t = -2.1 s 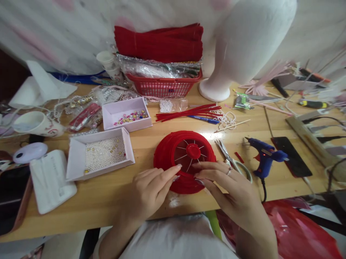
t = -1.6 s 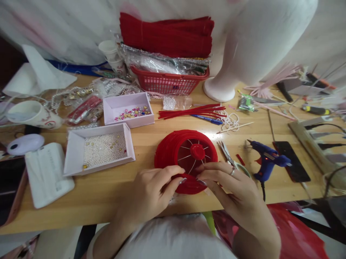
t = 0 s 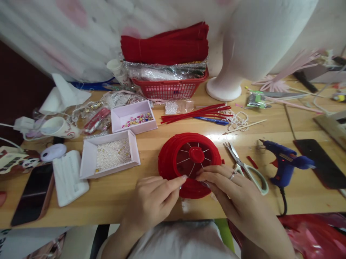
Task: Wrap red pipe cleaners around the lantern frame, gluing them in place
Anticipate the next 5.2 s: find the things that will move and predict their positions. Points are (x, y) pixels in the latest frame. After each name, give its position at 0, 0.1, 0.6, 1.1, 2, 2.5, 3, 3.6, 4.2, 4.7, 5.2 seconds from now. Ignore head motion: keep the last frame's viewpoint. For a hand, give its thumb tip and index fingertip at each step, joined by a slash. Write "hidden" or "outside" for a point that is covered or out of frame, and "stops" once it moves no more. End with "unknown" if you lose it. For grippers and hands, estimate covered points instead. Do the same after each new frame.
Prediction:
red pipe-cleaner lantern: (190, 164) (190, 165) (191, 166) (193, 165) (189, 164) (185, 163) (184, 163) (183, 163) (183, 164) (185, 165) (191, 167)
scissors with pale green handles: (244, 168) (244, 168) (244, 168) (244, 168) (241, 168) (246, 193) (256, 249) (241, 234) (239, 231) (246, 226) (246, 169)
left hand: (176, 183)/(186, 178) (176, 183)/(186, 178) (167, 172)/(179, 163) (194, 183)/(197, 181) (194, 183)/(197, 176) (194, 183)/(194, 179) (194, 183)/(192, 180) (195, 184)/(192, 181) (195, 184)/(191, 181) (194, 184)/(192, 181) (199, 184)/(193, 182)

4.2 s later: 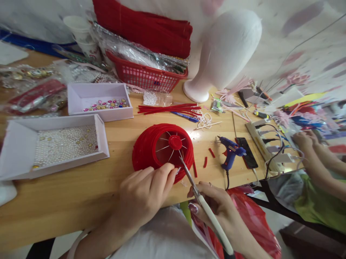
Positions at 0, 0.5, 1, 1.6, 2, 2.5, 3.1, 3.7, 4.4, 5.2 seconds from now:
red pipe-cleaner lantern: (163, 152) (164, 153) (171, 154) (175, 155) (173, 154) (170, 151) (165, 151) (165, 151) (169, 152) (172, 155)
scissors with pale green handles: (204, 204) (209, 200) (210, 158) (208, 156) stops
blue hot glue gun: (231, 150) (231, 150) (231, 150) (231, 150) (231, 150) (252, 193) (235, 194) (235, 193) (254, 183) (245, 159)
right hand: (188, 205)/(190, 206) (195, 194)/(196, 197) (208, 162)/(207, 157) (260, 168)/(263, 175) (229, 152)/(231, 156) (238, 194)/(231, 184) (218, 200)/(217, 191) (219, 201)/(219, 192) (236, 183)/(236, 181) unknown

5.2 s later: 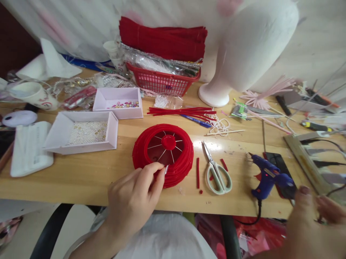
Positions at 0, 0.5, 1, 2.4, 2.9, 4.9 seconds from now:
red pipe-cleaner lantern: (163, 154) (163, 153) (161, 153) (155, 162) (160, 164) (166, 161)

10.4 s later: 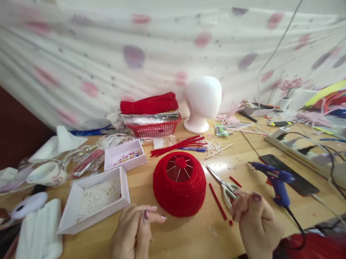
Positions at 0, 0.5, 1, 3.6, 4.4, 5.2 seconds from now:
long red pipe cleaner: hidden hidden hidden (259, 196) (226, 194) (227, 196)
right hand: (255, 193)/(239, 212) (224, 229)/(234, 252) (266, 200)/(262, 221) (256, 207)/(242, 210) (224, 198)/(219, 196) (225, 200)/(221, 198)

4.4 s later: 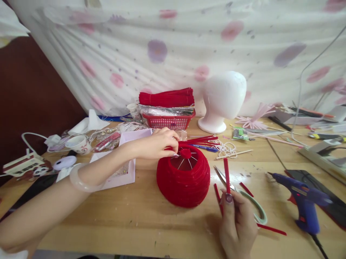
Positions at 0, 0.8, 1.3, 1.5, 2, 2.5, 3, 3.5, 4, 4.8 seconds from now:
long red pipe cleaner: (229, 194) (229, 197) (233, 201) (235, 203) (236, 202) (237, 203) (236, 197) (231, 194) (232, 195) (227, 193)
left hand: (176, 154)/(173, 157) (185, 136)/(185, 137) (197, 152)/(190, 157) (201, 143)/(198, 149) (205, 171)/(200, 172) (198, 154)/(189, 154) (149, 184)/(152, 183) (144, 195)/(139, 171) (156, 158)/(163, 160) (176, 144)/(175, 150)
right hand: (226, 197)/(221, 195) (227, 199)/(222, 197) (230, 203)/(226, 199) (231, 206)/(228, 201) (233, 206)/(230, 200) (234, 206)/(231, 201) (232, 202)/(228, 198) (227, 198)/(228, 194) (228, 200)/(228, 199) (223, 198)/(221, 197)

